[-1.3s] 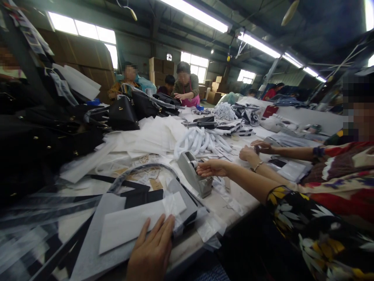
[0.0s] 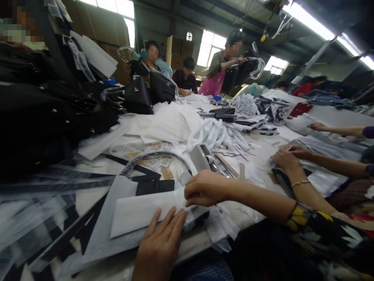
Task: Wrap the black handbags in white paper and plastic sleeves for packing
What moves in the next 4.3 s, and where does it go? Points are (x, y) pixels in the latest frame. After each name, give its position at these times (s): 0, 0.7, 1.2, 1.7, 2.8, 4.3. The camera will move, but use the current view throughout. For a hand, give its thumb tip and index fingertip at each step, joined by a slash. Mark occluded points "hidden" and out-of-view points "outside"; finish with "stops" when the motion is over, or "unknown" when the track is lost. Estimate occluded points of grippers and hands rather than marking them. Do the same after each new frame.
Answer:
black handbag with white paper padding: (146, 211) (146, 211) (146, 211) (146, 211) (157, 203) (107, 172)
translucent white wrapping strip: (182, 203) (183, 205) (182, 204) (185, 205) (182, 203) (113, 154)
left hand: (179, 229)/(187, 214) (181, 229)/(186, 216) (178, 228)/(186, 216) (176, 230)/(187, 217) (123, 239)/(139, 213) (95, 212)/(66, 198)
right hand: (190, 205)/(192, 206) (180, 202)/(176, 185) (177, 190)/(173, 181) (177, 191)/(171, 179) (183, 264)/(183, 258) (185, 172)/(184, 174)

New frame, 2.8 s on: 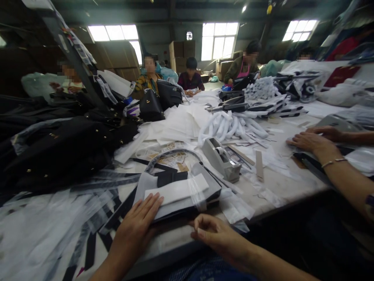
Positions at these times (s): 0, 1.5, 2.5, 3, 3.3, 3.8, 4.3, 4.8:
black handbag with white paper padding: (175, 192) (135, 169) (135, 164) (140, 166) (145, 165) (169, 166) (183, 193) (187, 203)
translucent white wrapping strip: (196, 190) (137, 154) (135, 149) (142, 156) (148, 155) (182, 157) (207, 192) (207, 203)
translucent white wrapping strip: hidden (198, 169) (190, 200) (178, 185) (178, 184) (160, 225) (164, 198) (167, 179)
left hand: (154, 218)/(162, 199) (131, 197)/(113, 189) (135, 194)/(113, 185) (135, 198)/(115, 188) (138, 198)/(119, 186) (149, 197)/(145, 183) (153, 227)/(170, 217) (164, 234)/(176, 227)
right hand: (198, 232)/(200, 232) (197, 165)/(197, 167) (164, 170)/(163, 166) (181, 184)/(178, 176) (196, 207)/(191, 205) (179, 236)/(171, 219) (208, 266)/(191, 262) (170, 167)/(177, 172)

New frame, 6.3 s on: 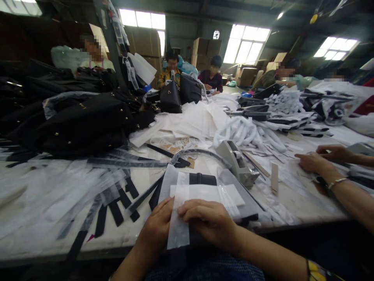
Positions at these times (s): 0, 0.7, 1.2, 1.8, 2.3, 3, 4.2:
translucent white wrapping strip: (180, 212) (180, 212) (181, 205) (182, 193) (179, 206) (187, 259) (180, 199)
left hand: (180, 219)/(183, 210) (173, 217)/(183, 206) (177, 225)/(182, 204) (170, 219)/(186, 210) (173, 217)/(186, 208) (174, 218)/(187, 208) (170, 223)/(184, 210)
right hand: (191, 219)/(185, 224) (190, 240)/(186, 233) (185, 220)/(181, 212) (179, 177)/(183, 182) (197, 259)/(184, 254) outside (176, 193)/(179, 184)

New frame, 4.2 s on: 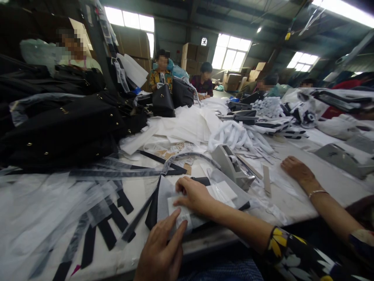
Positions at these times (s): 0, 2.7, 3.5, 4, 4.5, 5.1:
left hand: (171, 239)/(186, 224) (180, 236)/(187, 221) (179, 235)/(188, 220) (177, 233)/(187, 221) stops
right hand: (174, 204)/(177, 194) (267, 206)/(258, 204) (177, 205)/(179, 199) (175, 197)/(175, 185) unknown

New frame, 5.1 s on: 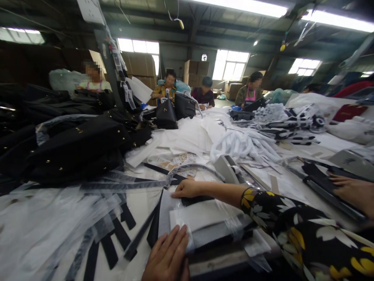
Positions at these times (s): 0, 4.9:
right hand: (172, 195)/(180, 200) (187, 162)/(174, 164)

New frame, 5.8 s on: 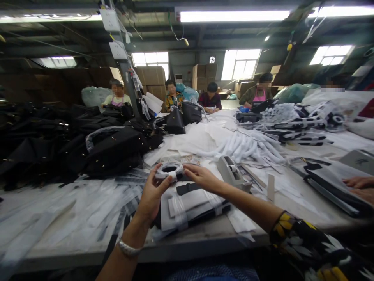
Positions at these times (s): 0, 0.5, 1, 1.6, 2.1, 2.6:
black handbag with white paper padding: (190, 205) (190, 205) (190, 205) (201, 208) (203, 207) (205, 211)
coiled plastic-wrapped strap: (169, 171) (172, 177) (185, 175) (201, 182) (205, 176) (204, 182)
left hand: (169, 175)/(161, 164) (170, 184)/(164, 173) (166, 174)/(168, 178) (176, 172)/(177, 167) (198, 168)/(196, 166) (199, 173)/(197, 171)
right hand: (183, 173)/(178, 174) (181, 172)/(177, 171) (199, 175)/(194, 173) (212, 173)/(207, 168) (209, 181)/(212, 165) (208, 195)/(212, 168)

